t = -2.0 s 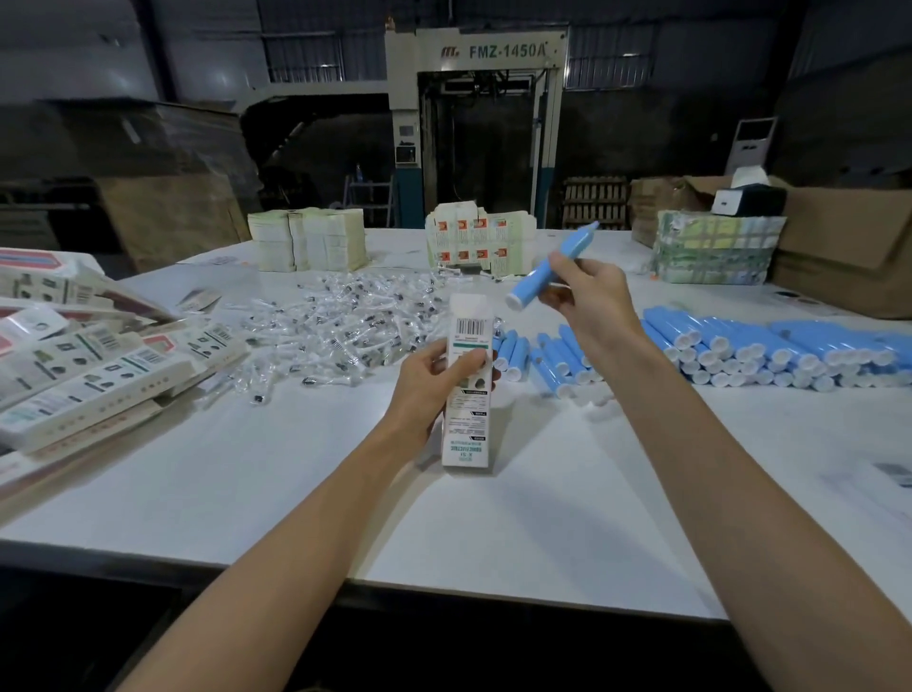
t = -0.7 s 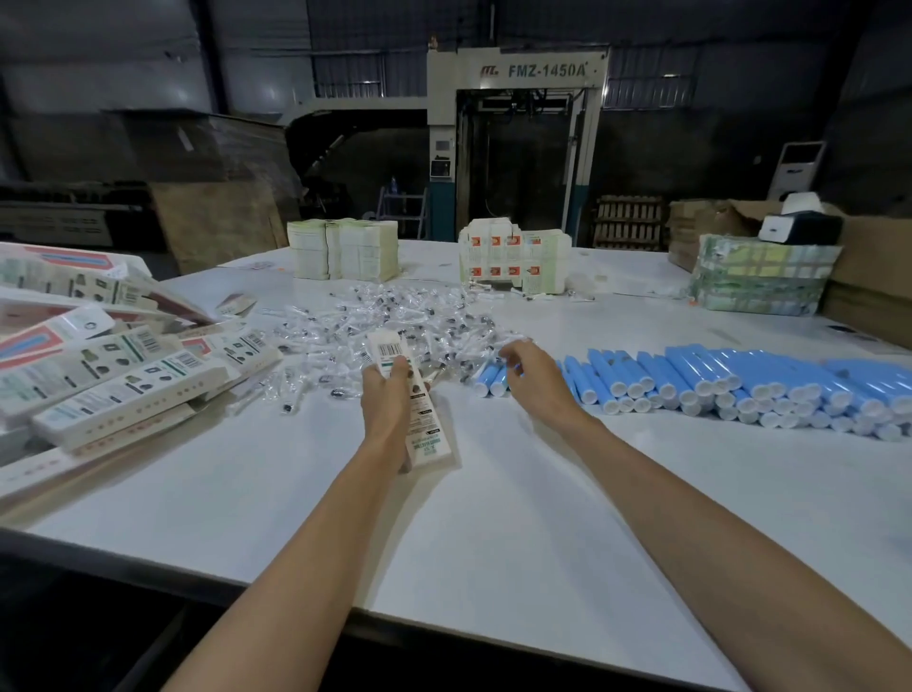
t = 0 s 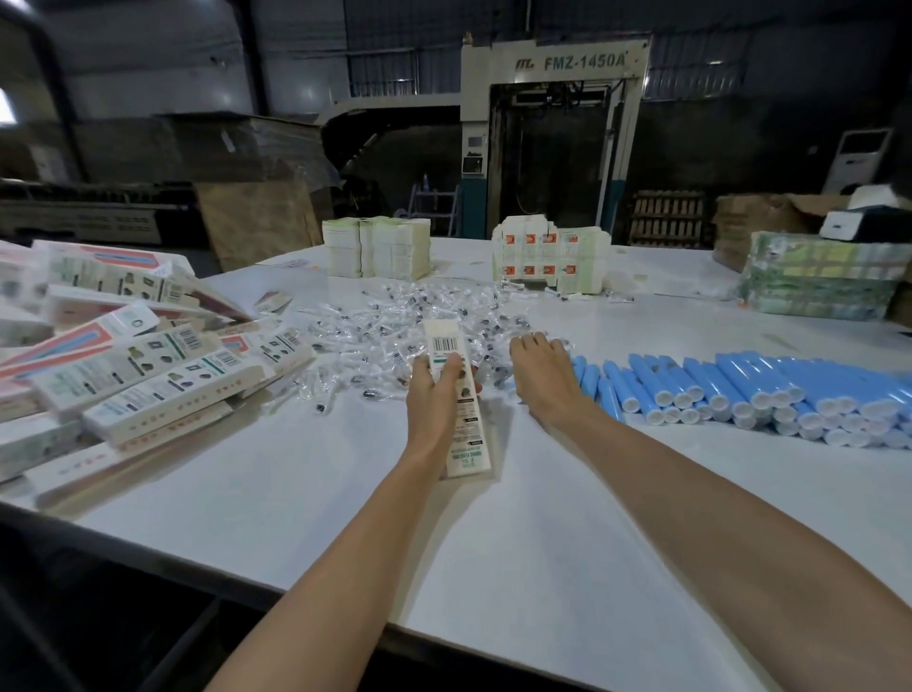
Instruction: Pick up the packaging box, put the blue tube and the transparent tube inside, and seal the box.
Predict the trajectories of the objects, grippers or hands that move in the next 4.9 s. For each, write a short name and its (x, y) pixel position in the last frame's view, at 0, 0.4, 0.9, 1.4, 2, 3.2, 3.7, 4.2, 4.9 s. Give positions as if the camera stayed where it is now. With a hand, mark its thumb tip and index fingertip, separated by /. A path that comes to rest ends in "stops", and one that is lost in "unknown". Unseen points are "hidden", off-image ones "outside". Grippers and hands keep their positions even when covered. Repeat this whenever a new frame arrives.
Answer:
white printed packaging box: (459, 404) (514, 407) (571, 434) (568, 432) (571, 438) (607, 443) (600, 459) stops
transparent wrapped tube: hidden (609, 354) (629, 295) (598, 326) hidden hidden hidden hidden hidden
left hand: (452, 356)/(453, 359) (507, 377)/(507, 367) (578, 403)/(569, 375) (574, 401)/(569, 372) (576, 401)/(572, 376) (615, 402)/(607, 354) (613, 416)/(604, 364) (614, 418)/(605, 366) (622, 414)/(603, 360)
right hand: (535, 368)/(518, 350) (599, 362)/(596, 347) (650, 271)/(659, 271) (577, 322)/(562, 319) (572, 337)/(560, 333) (624, 383)/(617, 368) (639, 368)/(637, 360) (644, 368)/(635, 368) (640, 362)/(626, 367)

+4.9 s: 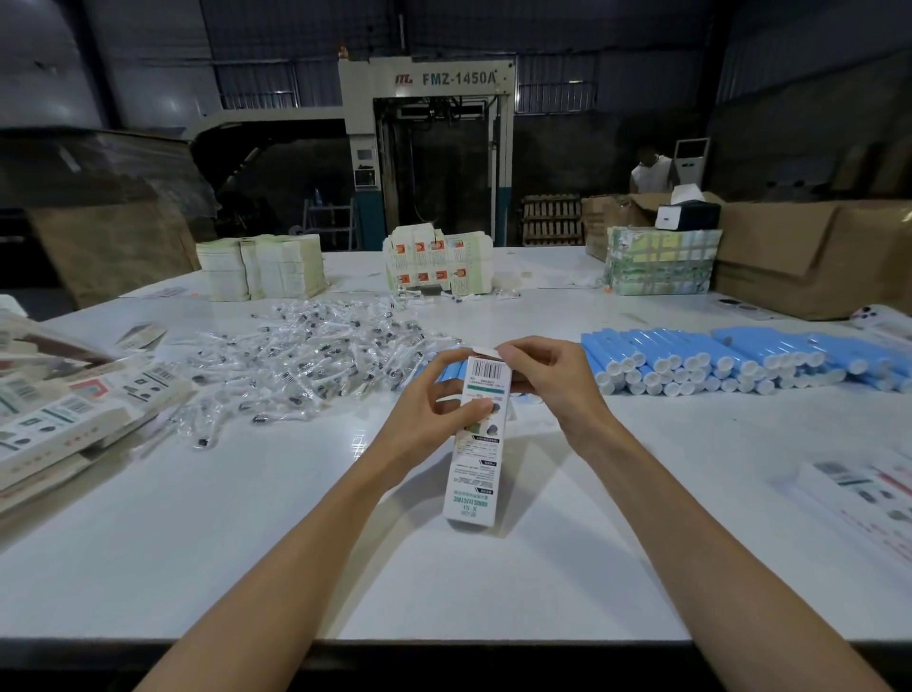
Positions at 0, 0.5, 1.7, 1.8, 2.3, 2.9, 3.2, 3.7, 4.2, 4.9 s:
white printed packaging box: (479, 439) (481, 446) (467, 420) (468, 408) (509, 418) outside outside outside stops
left hand: (491, 397)/(473, 351) (493, 406)/(479, 346) (465, 388)/(424, 369) (462, 386)/(422, 365) (482, 393)/(460, 356) (496, 438)/(520, 429) (489, 438)/(512, 444) (489, 441)/(510, 446) (451, 417)/(463, 415) (148, 429)/(130, 400)
right hand: (503, 349)/(492, 355) (505, 363)/(492, 363) (463, 395)/(489, 355) (456, 405)/(482, 368) (514, 392)/(500, 396) (878, 490)/(896, 460) outside (774, 453)/(775, 430) (479, 379)/(480, 394) (460, 399)/(454, 410)

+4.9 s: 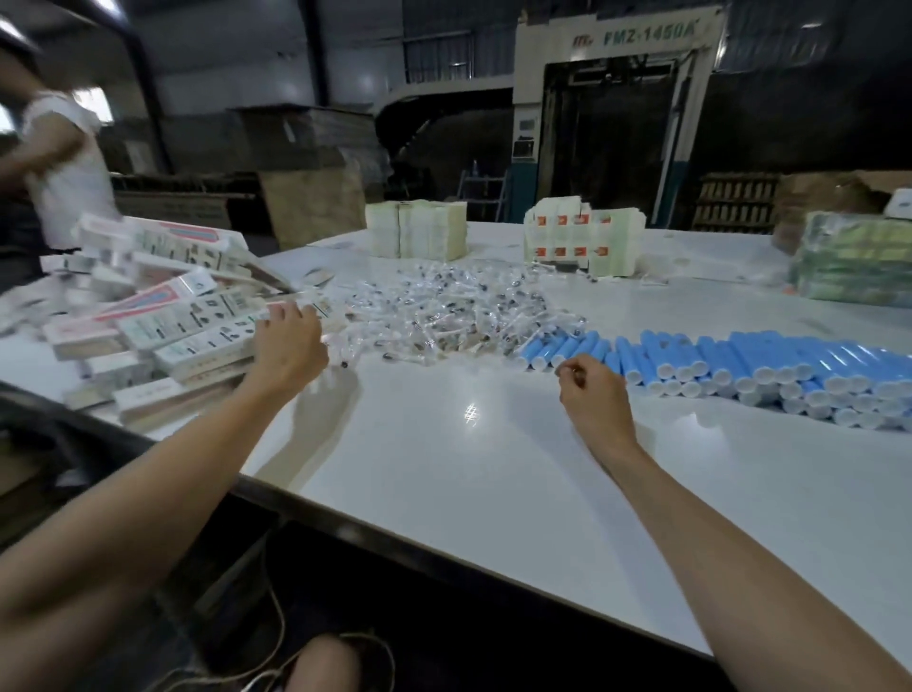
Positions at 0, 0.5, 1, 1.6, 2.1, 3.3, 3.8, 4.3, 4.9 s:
white printed packaging box: (221, 347) (222, 340) (361, 336) (512, 369) (503, 375) (504, 384) (482, 367) (428, 330) (468, 345)
blue tube: hidden hidden hidden (621, 352) (622, 362) (599, 275) hidden hidden hidden
left hand: (309, 344)/(300, 320) (267, 342)/(237, 324) (383, 337)/(364, 339) (522, 351)/(538, 355) (535, 352)/(538, 346) (552, 363)/(557, 348) (530, 345)/(529, 335) (469, 328)/(468, 324) (511, 335)/(506, 323)
right hand: (568, 372)/(559, 382) (562, 375)/(552, 383) (556, 376)/(547, 383) (603, 386)/(595, 375) (635, 413)/(625, 399) (587, 266)/(639, 229) (563, 301)/(560, 302) (516, 336)/(501, 310) (551, 283)/(543, 273)

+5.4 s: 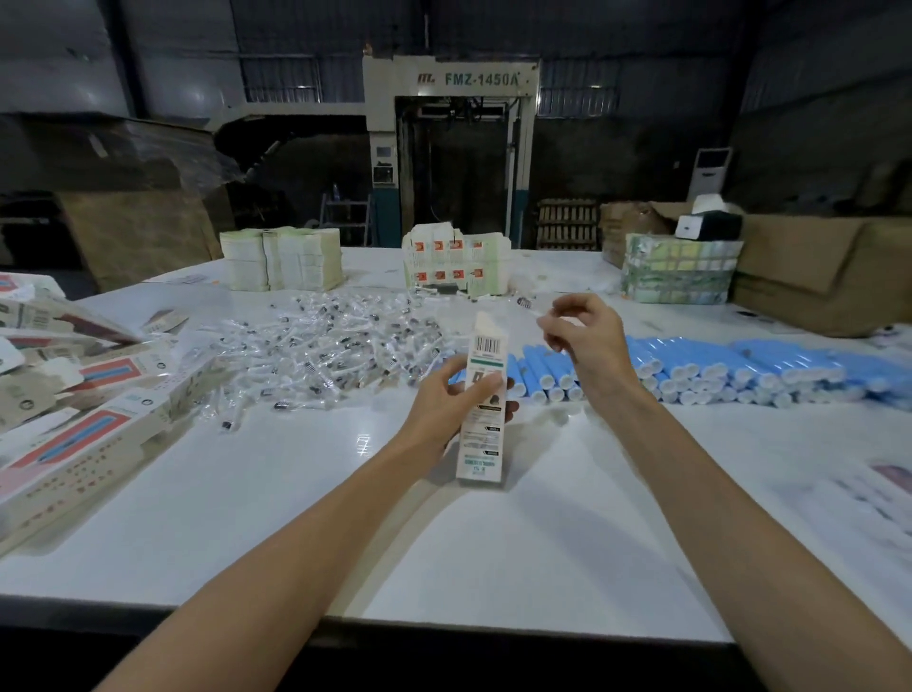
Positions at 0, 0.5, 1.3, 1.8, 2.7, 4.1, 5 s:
white printed packaging box: (484, 405) (497, 411) (489, 409) (500, 415) (505, 438) (505, 443) (500, 436)
transparent wrapped tube: (539, 308) (516, 307) hidden hidden hidden hidden hidden
left hand: (500, 379)/(491, 360) (514, 383)/(501, 361) (502, 377)/(490, 354) (505, 380)/(486, 328) (518, 402)/(504, 359) (521, 407)/(505, 351) (509, 399)/(489, 361)
right hand: (541, 326)/(550, 313) (515, 309)/(531, 279) (502, 359)/(507, 331) (503, 362)/(497, 338) (526, 351)/(520, 347) (516, 362)/(510, 362) (506, 363)/(500, 356)

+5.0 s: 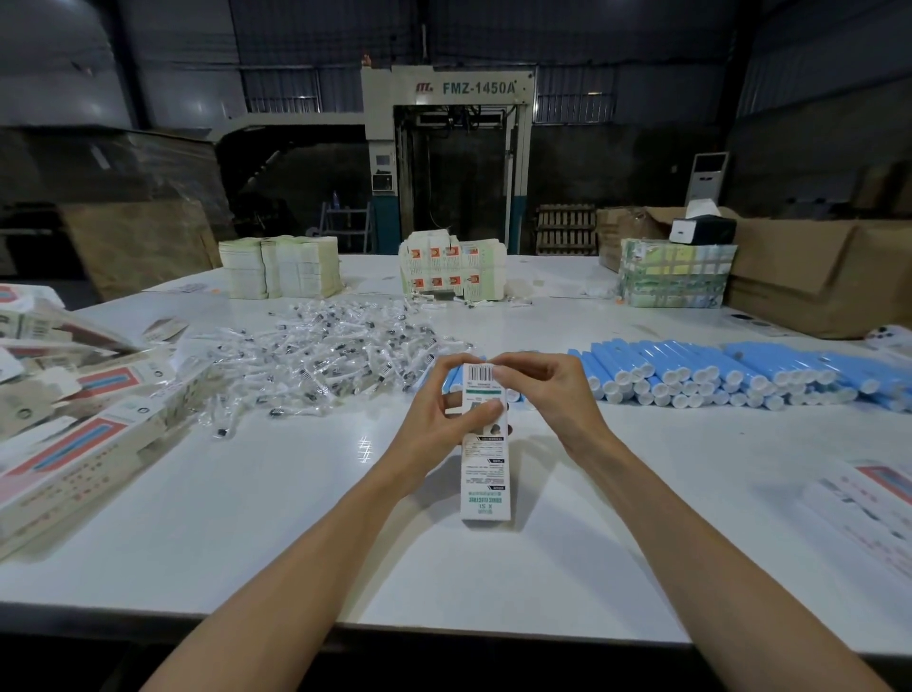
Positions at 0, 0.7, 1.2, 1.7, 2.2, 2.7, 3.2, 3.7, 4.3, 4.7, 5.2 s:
white printed packaging box: (486, 441) (506, 422) (778, 413) outside outside outside hidden hidden hidden hidden hidden
white printed packaging box: (74, 459) (74, 459) (74, 459) (74, 459) (74, 459) (74, 459) (74, 459) (81, 458) (276, 385) (408, 394) (414, 413)
left hand: (499, 404)/(480, 366) (499, 398)/(472, 352) (524, 458)/(544, 437) (511, 462)/(535, 463) (512, 463)/(532, 468) (494, 418)/(497, 424) (407, 432)/(412, 430) (153, 449)/(69, 420) (290, 356)/(279, 378) (412, 364)/(428, 373) (425, 383)/(437, 392)
right hand: (496, 369)/(490, 361) (501, 372)/(474, 386) (718, 371)/(711, 354) outside outside (582, 318)/(597, 348) (434, 393)/(437, 417) (426, 401)/(430, 425) (437, 399)/(440, 421) (468, 419)/(466, 380) (484, 430)/(481, 426)

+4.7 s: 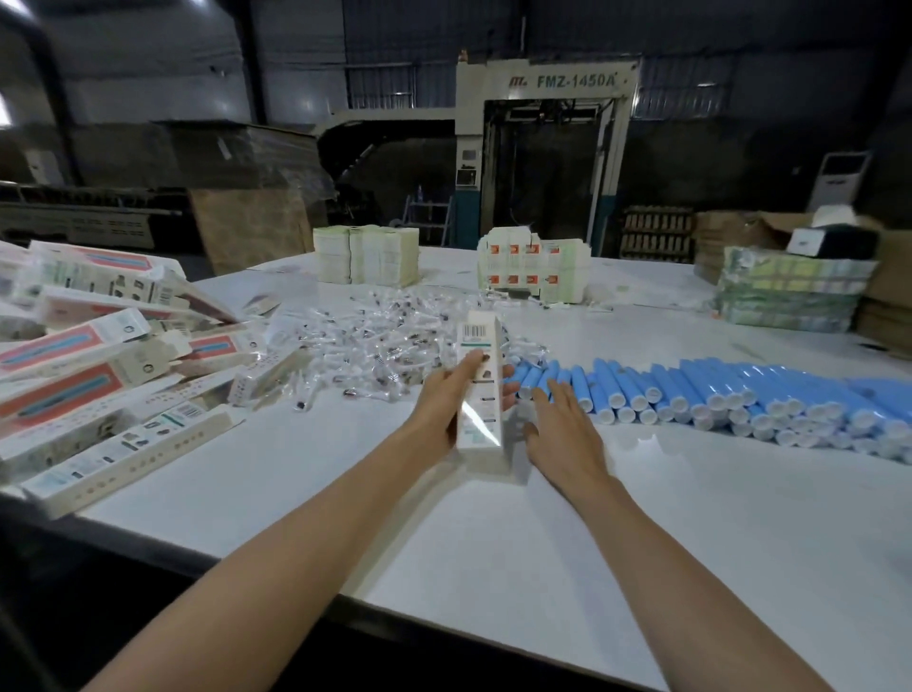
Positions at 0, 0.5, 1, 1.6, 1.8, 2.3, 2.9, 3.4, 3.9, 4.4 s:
white printed packaging box: (480, 392) (487, 411) (486, 407) (494, 418) (495, 421) (500, 430) (474, 403) (448, 388) (482, 401) (513, 429)
blue tube: (547, 382) (561, 395) (575, 410) (568, 280) (555, 305) (557, 330) hidden hidden hidden hidden
left hand: (483, 362)/(498, 373) (495, 382)/(505, 393) (500, 380)/(509, 383) (518, 388)/(522, 389) (520, 393)/(526, 393) (529, 398)/(534, 398) (487, 372)/(497, 380) (463, 360)/(475, 368) (500, 375)/(511, 379) (539, 404)/(539, 392)
right hand: (534, 425)/(536, 384) (551, 439)/(549, 434) (580, 438)/(581, 436) (546, 288)/(582, 266) (535, 314)/(565, 296) (549, 317)/(545, 336) (508, 354)/(492, 358) unknown

